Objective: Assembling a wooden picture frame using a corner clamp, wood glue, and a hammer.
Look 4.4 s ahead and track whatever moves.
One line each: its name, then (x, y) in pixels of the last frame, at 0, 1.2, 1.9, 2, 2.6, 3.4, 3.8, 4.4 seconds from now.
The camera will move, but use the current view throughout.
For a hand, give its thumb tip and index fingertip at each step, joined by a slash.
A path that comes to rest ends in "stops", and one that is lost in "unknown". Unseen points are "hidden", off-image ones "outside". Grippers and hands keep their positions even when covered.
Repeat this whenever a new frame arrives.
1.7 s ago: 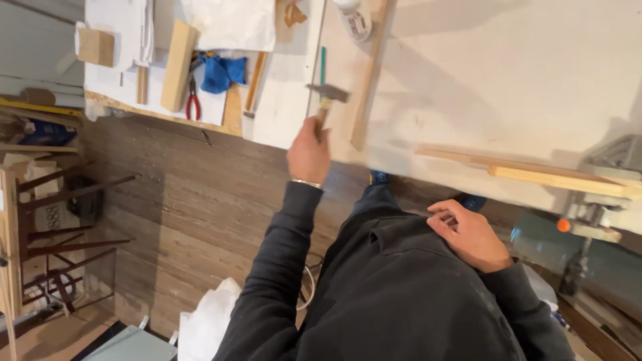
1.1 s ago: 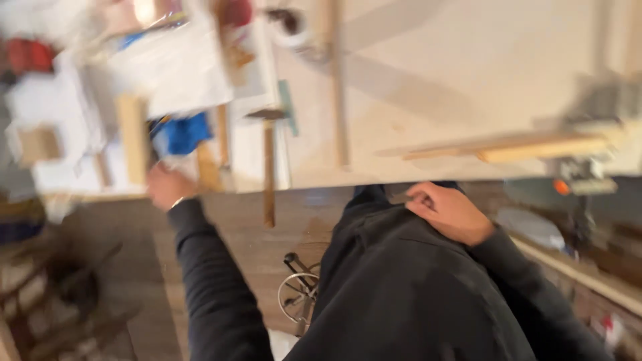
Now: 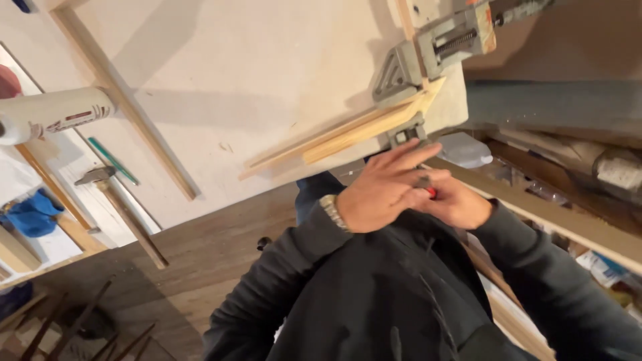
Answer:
red-handled pliers: (428, 190) (435, 95) (419, 92) (419, 90) (495, 93) (427, 196) (459, 183) (330, 57)
left hand: (424, 194)/(439, 175) (407, 107)/(394, 89) (400, 112)/(400, 99) (398, 111)/(399, 99) (411, 117)/(409, 106) (410, 188)/(411, 182) (289, 267)/(288, 266) (353, 211)/(351, 204)
right hand: (414, 203)/(403, 194) (439, 96)/(458, 107) (435, 93)/(467, 101) (437, 91)/(470, 96) (509, 96)/(534, 111) (429, 193)/(440, 185) (464, 194)/(475, 186) (400, 90)/(388, 79)

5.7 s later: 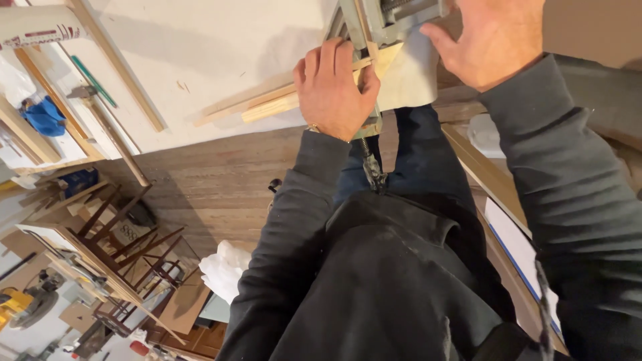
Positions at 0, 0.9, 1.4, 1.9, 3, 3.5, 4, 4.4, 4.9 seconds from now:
white glue bottle with brown nozzle: (35, 27) (35, 27) (35, 27) (35, 27) hidden (395, 106) (454, 114) (457, 109) (461, 111)
left hand: (366, 69)/(348, 45) (367, 73)/(365, 60) (368, 75)/(365, 67) (263, 136)/(259, 133) (145, 193)/(143, 192) (179, 166)/(179, 164) (252, 187)/(250, 185) stops
right hand: (430, 42)/(452, 11) (402, 127)/(405, 104) (398, 133)/(402, 111) (399, 129)/(404, 110) unknown

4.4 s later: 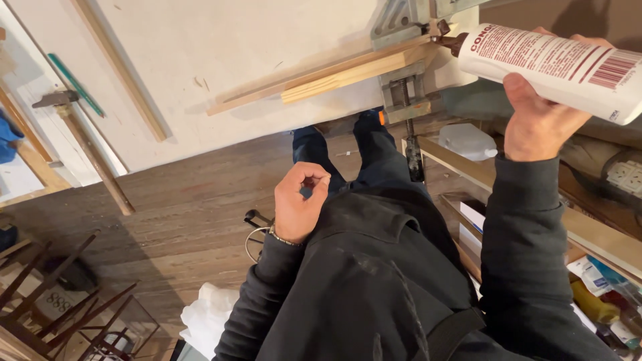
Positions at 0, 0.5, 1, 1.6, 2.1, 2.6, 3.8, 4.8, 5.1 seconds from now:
white glue bottle with brown nozzle: (547, 68) (545, 72) (542, 77) (565, 49) (213, 32) hidden (147, 20) stops
left hand: (325, 179)/(322, 176) (320, 179)/(318, 176) (323, 180)/(320, 178) (308, 181)/(305, 178) (238, 194)/(232, 194) (187, 179)/(145, 167) (388, 110)/(391, 73) (352, 93)/(375, 63) (354, 93)/(375, 62)
right hand: (513, 80)/(575, 47) (511, 88)/(583, 55) (508, 85)/(576, 57) (573, 82)/(602, 40) (234, 5)/(199, 20) unknown

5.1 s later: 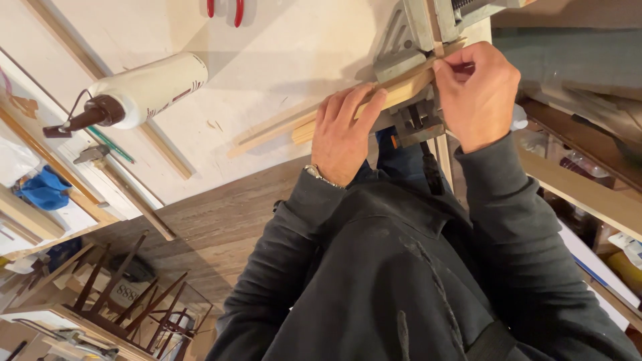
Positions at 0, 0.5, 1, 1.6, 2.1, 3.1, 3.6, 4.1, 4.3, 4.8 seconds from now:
right hand: (443, 64)/(453, 66) (445, 58)/(454, 52) (444, 56)/(454, 55) (444, 55)/(455, 58) (448, 68)/(453, 56) (444, 62)/(452, 58) (444, 58)/(453, 56) (449, 64)/(452, 63) (443, 60)/(455, 61) (495, 37)/(499, 38)

